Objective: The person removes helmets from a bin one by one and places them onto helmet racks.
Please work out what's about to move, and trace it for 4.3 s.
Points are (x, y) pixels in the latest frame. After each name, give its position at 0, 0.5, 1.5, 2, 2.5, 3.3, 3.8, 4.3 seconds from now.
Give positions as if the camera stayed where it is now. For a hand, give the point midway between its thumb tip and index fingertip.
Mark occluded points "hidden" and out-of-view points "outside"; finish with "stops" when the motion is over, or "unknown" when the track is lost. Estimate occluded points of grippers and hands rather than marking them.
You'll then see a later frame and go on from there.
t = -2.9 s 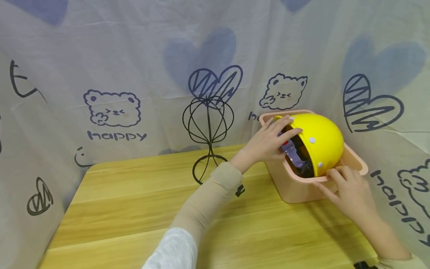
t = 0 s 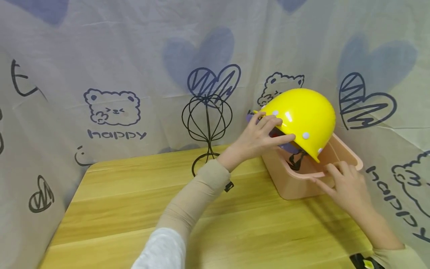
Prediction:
yellow hard hat: (299, 122) (296, 116) (284, 104) (275, 97) (267, 87) (246, 80) (231, 79) (220, 79)
left hand: (283, 140) (279, 136) (263, 122) (252, 117) (243, 110) (227, 108) (216, 110) (206, 110)

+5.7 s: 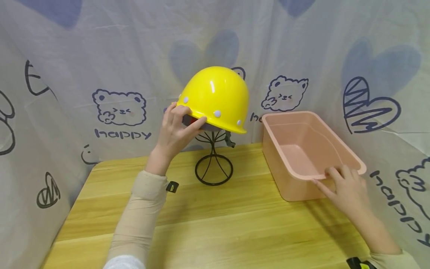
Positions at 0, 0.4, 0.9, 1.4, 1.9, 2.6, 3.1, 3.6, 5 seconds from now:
yellow hard hat: (214, 99) (213, 104) (212, 108) (213, 110) (213, 112) stops
left hand: (204, 124) (202, 131) (203, 138) (204, 142) (204, 149) (204, 152) (207, 154) (207, 155) (198, 151)

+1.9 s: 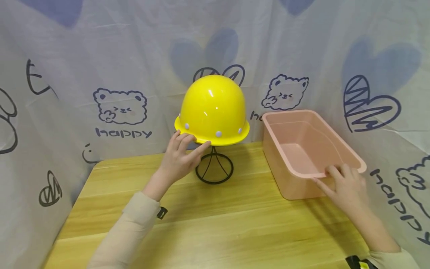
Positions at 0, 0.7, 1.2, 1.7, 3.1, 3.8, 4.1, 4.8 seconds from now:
left hand: (204, 147) (205, 151) (207, 152) (208, 153) (198, 150) (201, 154) (200, 154) (188, 157)

